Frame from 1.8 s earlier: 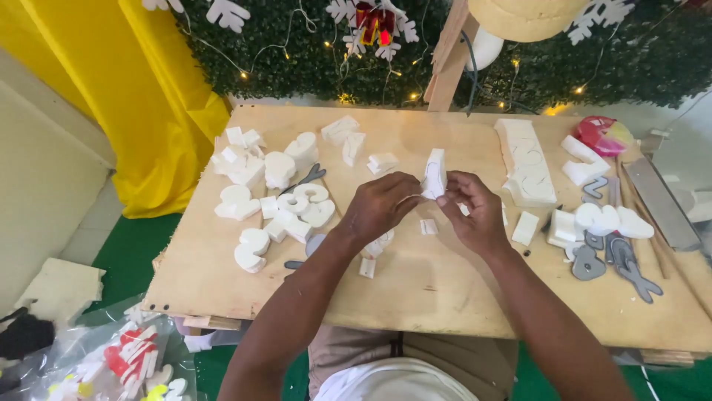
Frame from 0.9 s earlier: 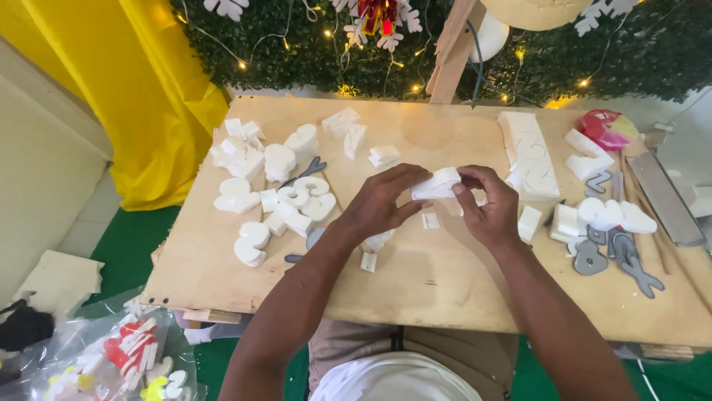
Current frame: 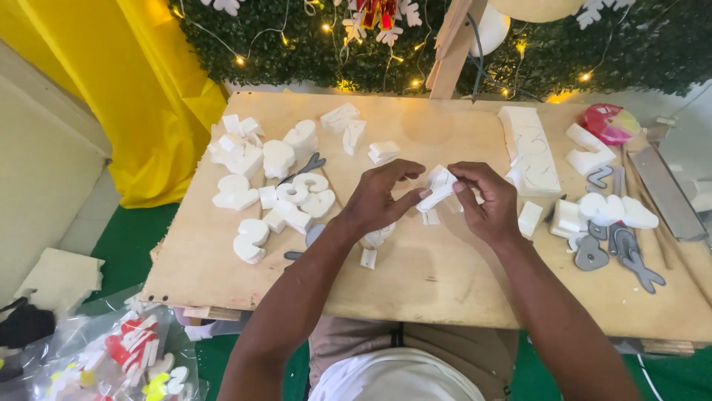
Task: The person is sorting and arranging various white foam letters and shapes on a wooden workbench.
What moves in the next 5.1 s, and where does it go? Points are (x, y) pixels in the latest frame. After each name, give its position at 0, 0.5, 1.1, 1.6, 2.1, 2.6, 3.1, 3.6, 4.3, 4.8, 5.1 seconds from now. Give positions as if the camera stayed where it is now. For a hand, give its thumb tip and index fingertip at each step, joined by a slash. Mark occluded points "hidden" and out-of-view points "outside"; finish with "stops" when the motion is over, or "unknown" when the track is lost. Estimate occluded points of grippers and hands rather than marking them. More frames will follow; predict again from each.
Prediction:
white foam letter Y block: (438, 187) (421, 181) (410, 170) (407, 169) (418, 178) (428, 189) (431, 183) (435, 183) (453, 182) stops
curved white foam offcut: (477, 197) (477, 197) (482, 233) (486, 237) stops
left hand: (425, 193)/(423, 171) (415, 181)/(414, 156) (403, 168)/(398, 148) (401, 166)/(395, 147) (410, 181)/(406, 158) (415, 188)/(414, 169) (418, 191)/(414, 175) (414, 194)/(413, 183) stops
right hand: (458, 181)/(453, 172) (491, 167)/(483, 163) (466, 192)/(453, 190) (440, 210)/(423, 204) (497, 177)/(488, 172) (469, 194)/(461, 180) (441, 202)/(440, 181) (445, 198)/(441, 178) (461, 194)/(464, 181) (458, 197)/(463, 179) (467, 201)/(464, 181)

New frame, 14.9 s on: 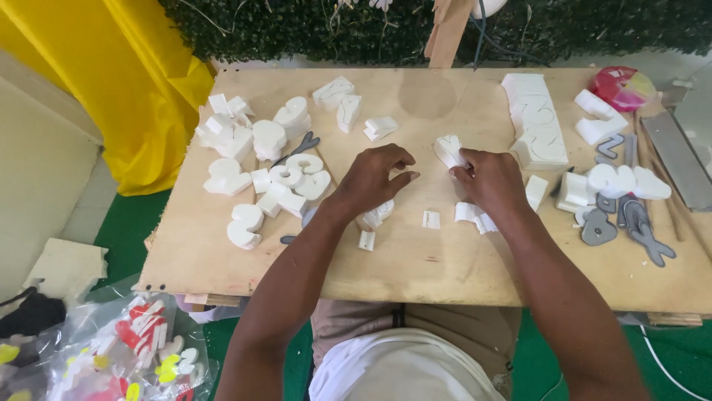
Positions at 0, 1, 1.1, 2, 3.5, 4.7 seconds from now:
white foam letter Y block: (451, 151) (458, 162) (457, 161) (433, 159) (425, 146) (417, 139)
left hand: (410, 176)/(413, 163) (409, 175)/(412, 163) (407, 174)/(409, 162) (413, 155)/(423, 150) (414, 152)/(413, 131) (406, 144)/(395, 130)
right hand: (458, 172)/(461, 154) (477, 180)/(478, 156) (479, 178)/(478, 151) (449, 170)/(451, 154) (434, 175)/(445, 156) (444, 180)/(438, 185)

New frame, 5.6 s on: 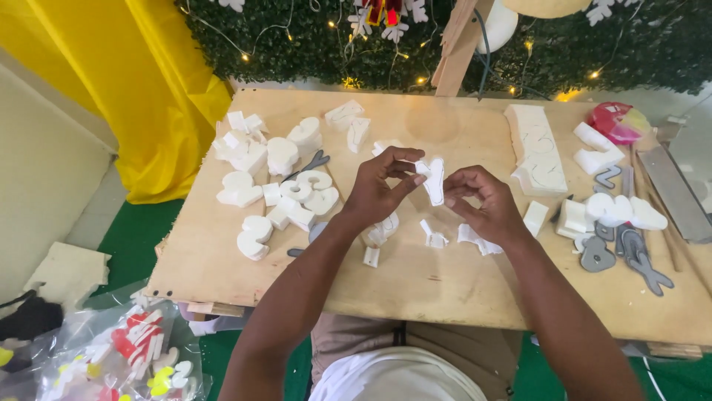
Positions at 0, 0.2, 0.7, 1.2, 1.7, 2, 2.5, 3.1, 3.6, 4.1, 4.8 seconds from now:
white foam letter Y block: (433, 179) (435, 181) (436, 181) (437, 180) (445, 171) (441, 172) (436, 180) (437, 180) (440, 181) (450, 181) (463, 180)
left hand: (421, 177)/(421, 160) (424, 181)/(419, 164) (424, 185)/(425, 162) (425, 185)/(425, 164) (411, 166)/(405, 175) (414, 169)/(414, 154) (423, 185)/(429, 162) (425, 184)/(427, 163) (425, 188)/(421, 168) (426, 195)/(432, 177) (423, 200)/(430, 183)
right hand: (446, 201)/(449, 181) (445, 204)/(447, 185) (441, 206)/(446, 188) (440, 208)/(446, 190) (451, 196)/(458, 182) (449, 198)/(455, 182) (444, 204)/(449, 190) (444, 204)/(448, 188) (442, 209)/(451, 174) (458, 196)/(457, 174) (470, 188)/(476, 184)

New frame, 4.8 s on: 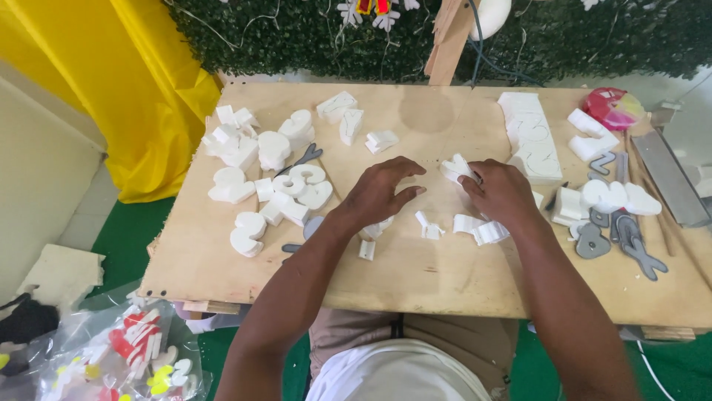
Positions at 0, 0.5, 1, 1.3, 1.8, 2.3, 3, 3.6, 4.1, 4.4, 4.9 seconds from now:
right hand: (465, 177)/(471, 173) (460, 174)/(467, 163) (460, 172)/(464, 160) (461, 170)/(464, 158) stops

